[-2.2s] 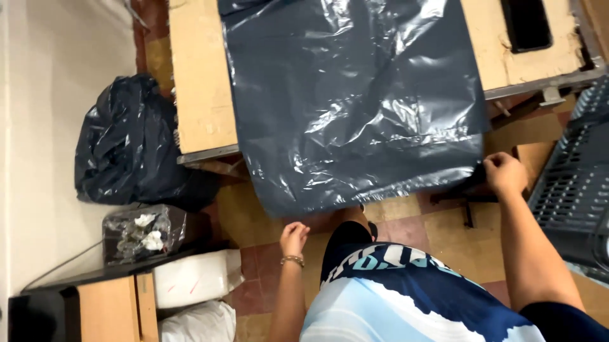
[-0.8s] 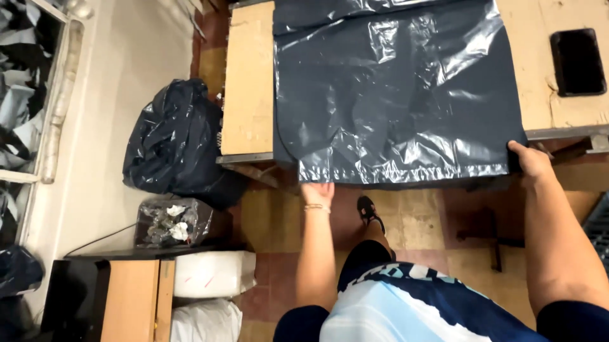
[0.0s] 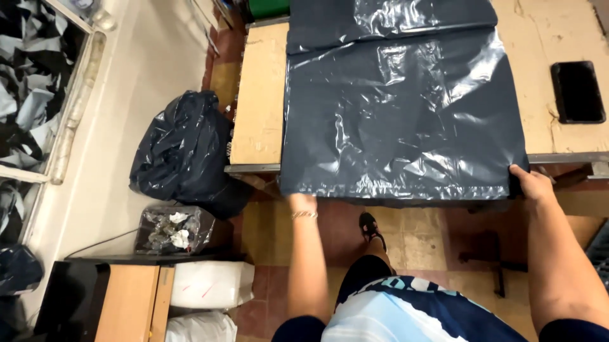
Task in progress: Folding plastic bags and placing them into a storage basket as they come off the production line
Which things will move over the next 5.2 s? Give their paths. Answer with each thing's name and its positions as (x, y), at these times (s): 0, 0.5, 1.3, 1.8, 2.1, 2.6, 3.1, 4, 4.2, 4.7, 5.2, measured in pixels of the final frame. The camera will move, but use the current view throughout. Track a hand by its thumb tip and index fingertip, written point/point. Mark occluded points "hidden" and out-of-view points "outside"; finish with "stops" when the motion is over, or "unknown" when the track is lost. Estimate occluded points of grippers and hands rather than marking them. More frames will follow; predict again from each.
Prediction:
black plastic bag: (400, 90) (406, 74) (412, 34) (396, 24) (394, 62) (390, 58) (390, 44) (397, 48) (398, 72) (397, 86) (399, 75)
left hand: (297, 183)/(296, 174) (295, 167)/(296, 174) (267, 8)/(275, 9) (293, 103)/(286, 108) (286, 138)/(282, 144) (285, 154)/(279, 150) (348, 51)/(339, 28) (306, 10)/(333, 28) (273, 38)/(299, 52) (290, 63)/(284, 60) (294, 59)/(282, 41)
right hand: (509, 164)/(513, 172) (525, 161)/(522, 167) outside (516, 77)/(518, 88) (522, 118)/(528, 128) (509, 120)/(526, 129) (403, 51)/(412, 28) outside (506, 21)/(502, 16) (514, 35)/(504, 27) (505, 43)/(502, 49)

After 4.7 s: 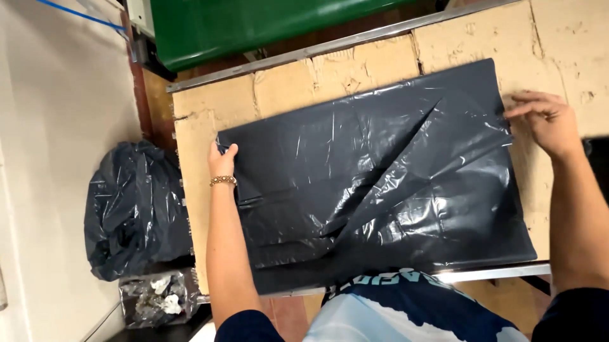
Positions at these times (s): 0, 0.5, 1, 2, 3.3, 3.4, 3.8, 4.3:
black plastic bag: (376, 181) (378, 182) (376, 174) (368, 184) (357, 186) (354, 188) (371, 203) (423, 184)
left hand: (236, 144)/(226, 137) (239, 146)/(217, 128) (234, 124)/(229, 123) (255, 256)/(262, 257) (278, 200)/(243, 179) (275, 221)/(254, 203) (320, 267)/(316, 263) (350, 174)/(348, 181)
right hand: (518, 116)/(506, 106) (511, 147)/(504, 147) (460, 68)/(459, 57) (489, 212)/(485, 206) (432, 142)/(464, 108) (455, 147)/(492, 123) (338, 275)/(335, 241) (442, 227)/(416, 220)

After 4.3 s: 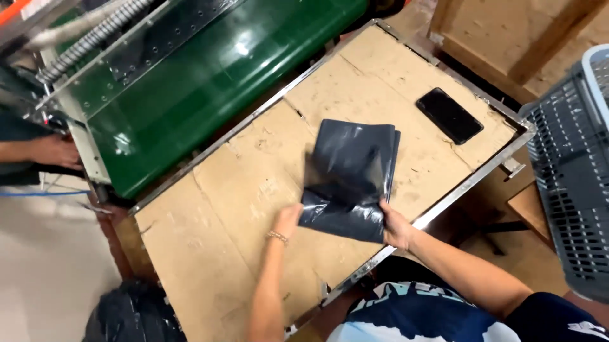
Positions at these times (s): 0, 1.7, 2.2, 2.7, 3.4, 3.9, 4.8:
black plastic bag: (350, 181) outside outside outside hidden hidden hidden
black plastic bag: hidden hidden hidden hidden outside (208, 74) (329, 169)
right hand: (380, 202)/(363, 209) outside outside (588, 158)/(599, 125) (378, 162)/(375, 152) (374, 182)/(371, 183) (478, 192)/(468, 194)

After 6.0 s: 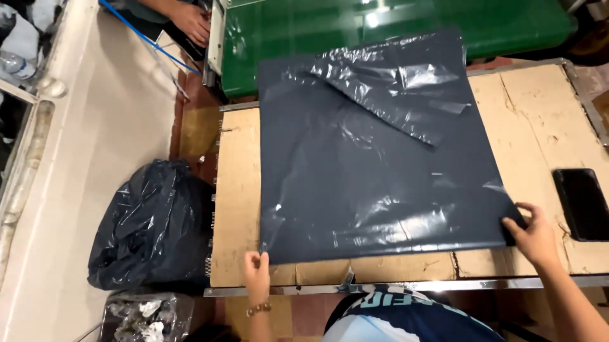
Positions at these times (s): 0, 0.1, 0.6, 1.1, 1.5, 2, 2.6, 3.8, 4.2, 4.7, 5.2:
black plastic bag: (376, 152) (376, 161) (385, 156) (382, 137) (384, 142) (389, 166) (384, 182) (374, 195) (379, 205) (399, 198) (420, 203)
left hand: (264, 253)/(262, 260) (267, 264)/(264, 268) (368, 182)/(356, 158) (373, 173)/(364, 155) (348, 141)/(348, 132) (245, 139)/(263, 139) (301, 140)/(290, 127) (274, 234)/(279, 236) (344, 239)/(337, 225) (318, 222)/(291, 205) (337, 205)/(318, 179)
right hand: (505, 220)/(517, 206) (504, 234)/(515, 220) (402, 206)/(404, 182) (437, 85)/(461, 63) (450, 74)/(462, 64) (493, 138)/(488, 134) (456, 135)/(443, 120) (519, 227)/(527, 226) (432, 242)/(434, 222) (452, 203)/(476, 176) (434, 185)/(452, 155)

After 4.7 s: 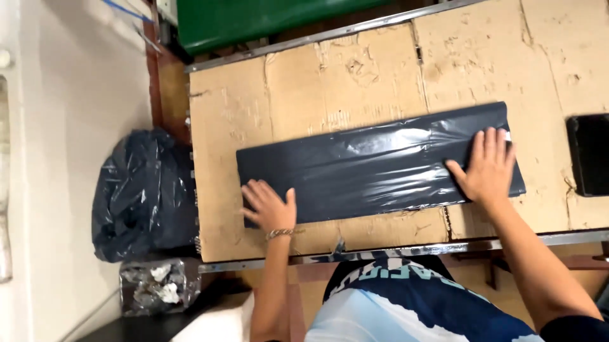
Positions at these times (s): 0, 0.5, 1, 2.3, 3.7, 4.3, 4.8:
black plastic bag: (376, 166) (391, 167) (391, 169) (443, 167) outside outside outside
left hand: (298, 190)/(268, 174) (317, 170)/(295, 143) (307, 222)/(303, 218) (413, 127)/(395, 113) (490, 175)/(483, 165) (454, 180)/(449, 169) (437, 198)/(431, 189)
right hand: (441, 161)/(468, 128) (422, 141)/(444, 105) (343, 231)/(343, 194) (485, 228)/(475, 228) outside outside outside

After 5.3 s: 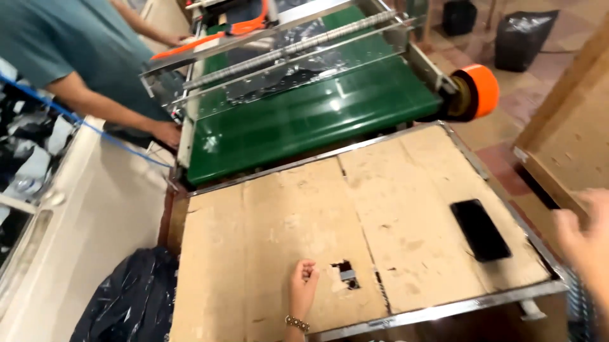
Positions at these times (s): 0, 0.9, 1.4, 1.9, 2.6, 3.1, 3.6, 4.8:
left hand: (316, 271)/(315, 265) (264, 249)/(265, 247) (264, 252)/(265, 252) (268, 250)/(269, 250) (274, 239)/(274, 240) stops
right hand: (521, 212)/(527, 196) (345, 233)/(354, 213) (347, 234)/(355, 214) (346, 236)/(356, 212) (343, 239)/(354, 212) (341, 239)/(352, 213) stops

